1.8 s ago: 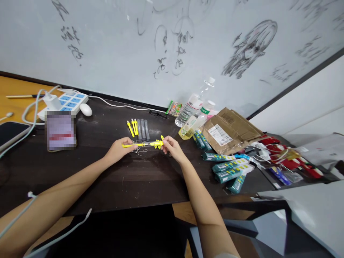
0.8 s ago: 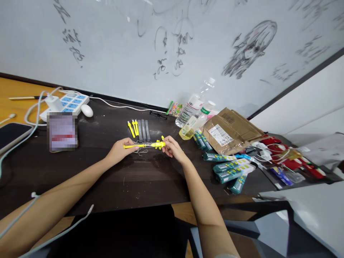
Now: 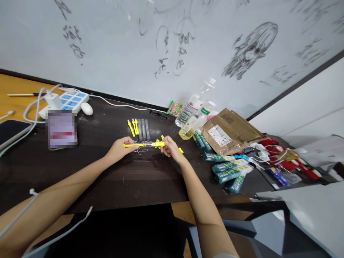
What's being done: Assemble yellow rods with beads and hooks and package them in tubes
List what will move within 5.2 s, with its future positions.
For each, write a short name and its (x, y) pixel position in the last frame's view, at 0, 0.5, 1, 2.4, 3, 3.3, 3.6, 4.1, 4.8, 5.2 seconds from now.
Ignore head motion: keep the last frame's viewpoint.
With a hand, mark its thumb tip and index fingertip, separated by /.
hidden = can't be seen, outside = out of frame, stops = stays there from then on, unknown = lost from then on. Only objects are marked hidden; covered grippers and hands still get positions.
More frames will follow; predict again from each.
right hand: (164, 141)/(164, 145) (163, 142)/(164, 147) (162, 143)/(164, 147) (163, 142)/(163, 145) (164, 138)/(167, 155) (165, 140)/(162, 142) (163, 142)/(164, 143) (165, 139)/(167, 153) (163, 142)/(164, 148) (163, 140)/(166, 152)

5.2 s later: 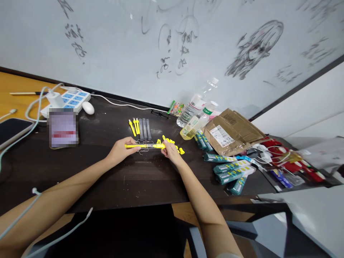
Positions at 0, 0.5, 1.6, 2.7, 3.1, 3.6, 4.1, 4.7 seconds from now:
right hand: (164, 140)/(167, 152) (164, 139)/(168, 152) (164, 143)/(165, 143) (164, 140)/(165, 143) (165, 142)/(166, 142) (164, 142)/(165, 142) (165, 139)/(168, 144) (164, 142)/(164, 141)

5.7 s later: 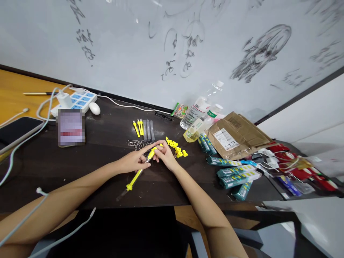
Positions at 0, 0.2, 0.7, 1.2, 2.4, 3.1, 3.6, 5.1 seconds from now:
yellow rod and clear tube assembly: (141, 169) (143, 170) (139, 159) (138, 157) (133, 159) (134, 161) (134, 160) (134, 164)
left hand: (149, 165)/(154, 144) (150, 166)/(153, 145) (145, 151)/(142, 135) (144, 150)/(140, 135) (142, 144)/(143, 139) (144, 147)/(146, 142) (143, 146)/(145, 141) (146, 151)/(147, 143)
right hand: (155, 150)/(157, 145) (153, 151)/(155, 146) (162, 147)/(160, 147) (151, 152)/(148, 150) (150, 145)/(153, 143) (147, 146)/(149, 148) (146, 148)/(148, 152) (146, 149)/(146, 149)

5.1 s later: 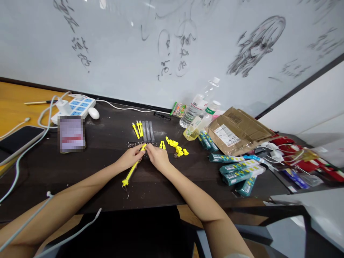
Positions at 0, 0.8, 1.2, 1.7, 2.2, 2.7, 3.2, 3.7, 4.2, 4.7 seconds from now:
yellow rod and clear tube assembly: (135, 166) (135, 163) (133, 163) (131, 162) (131, 162) (131, 162) (132, 163) (136, 166) (136, 161) (141, 156)
left hand: (146, 152)/(147, 145) (143, 145)/(145, 142) (144, 143)/(146, 144) (142, 143)/(149, 145) (142, 143)/(148, 146) (142, 142)/(148, 146) (143, 143)/(148, 144) (147, 153)/(148, 141) (148, 154)/(146, 136) (145, 158)/(148, 148)
right hand: (146, 150)/(146, 150) (145, 149)/(145, 150) (145, 149)/(146, 152) (145, 148)/(149, 151) (145, 147)/(148, 150) (145, 147)/(149, 151) (145, 148)/(148, 151) (149, 145)/(150, 143) (152, 143)/(150, 142) (150, 144)/(151, 147)

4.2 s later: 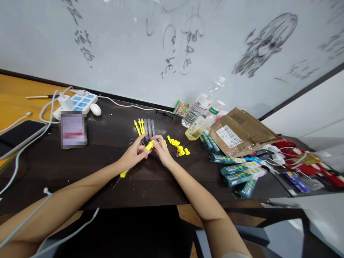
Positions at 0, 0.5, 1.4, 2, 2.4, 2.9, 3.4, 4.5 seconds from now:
yellow rod and clear tube assembly: (138, 159) (143, 154) (144, 153) (142, 160) (146, 167) (142, 159) (157, 147) (161, 139)
left hand: (150, 152)/(148, 134) (147, 156)/(149, 146) (147, 154)/(149, 143) (152, 151)/(153, 147) (156, 156)/(156, 153) (152, 153)/(145, 147) (154, 153)/(150, 155) (155, 158)/(153, 153)
right hand: (154, 141)/(152, 140) (151, 142)/(152, 146) (153, 140)/(152, 144) (157, 137)/(155, 144) (161, 138)/(157, 148) (150, 145)/(149, 142) (169, 131)/(170, 135) (166, 133)/(167, 135)

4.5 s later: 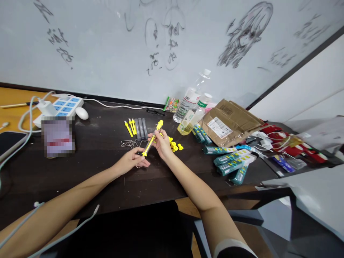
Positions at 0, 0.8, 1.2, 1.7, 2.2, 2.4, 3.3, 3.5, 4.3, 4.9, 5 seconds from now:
yellow rod and clear tube assembly: (153, 138) (152, 140) (155, 139) (154, 141) (157, 137) (151, 142) (146, 141) (144, 140) (128, 149) (131, 152) (131, 152)
left hand: (148, 158)/(146, 153) (148, 160)/(145, 164) (149, 163)/(146, 166) (149, 165)/(146, 169) (149, 165)/(146, 168) (149, 162)/(145, 166) (145, 164)/(146, 156) (143, 157)/(142, 152) (132, 141)/(134, 138) (136, 145)/(137, 139) (136, 145)/(137, 139)
right hand: (156, 131)/(159, 134) (155, 132)/(156, 134) (159, 129)/(160, 132) (159, 128)/(160, 132) (161, 127)/(161, 132) (156, 131)/(157, 134) (145, 141)/(144, 137) (143, 143)/(141, 138) (158, 140)/(156, 140) (226, 159)/(244, 157) (225, 159)/(243, 155)

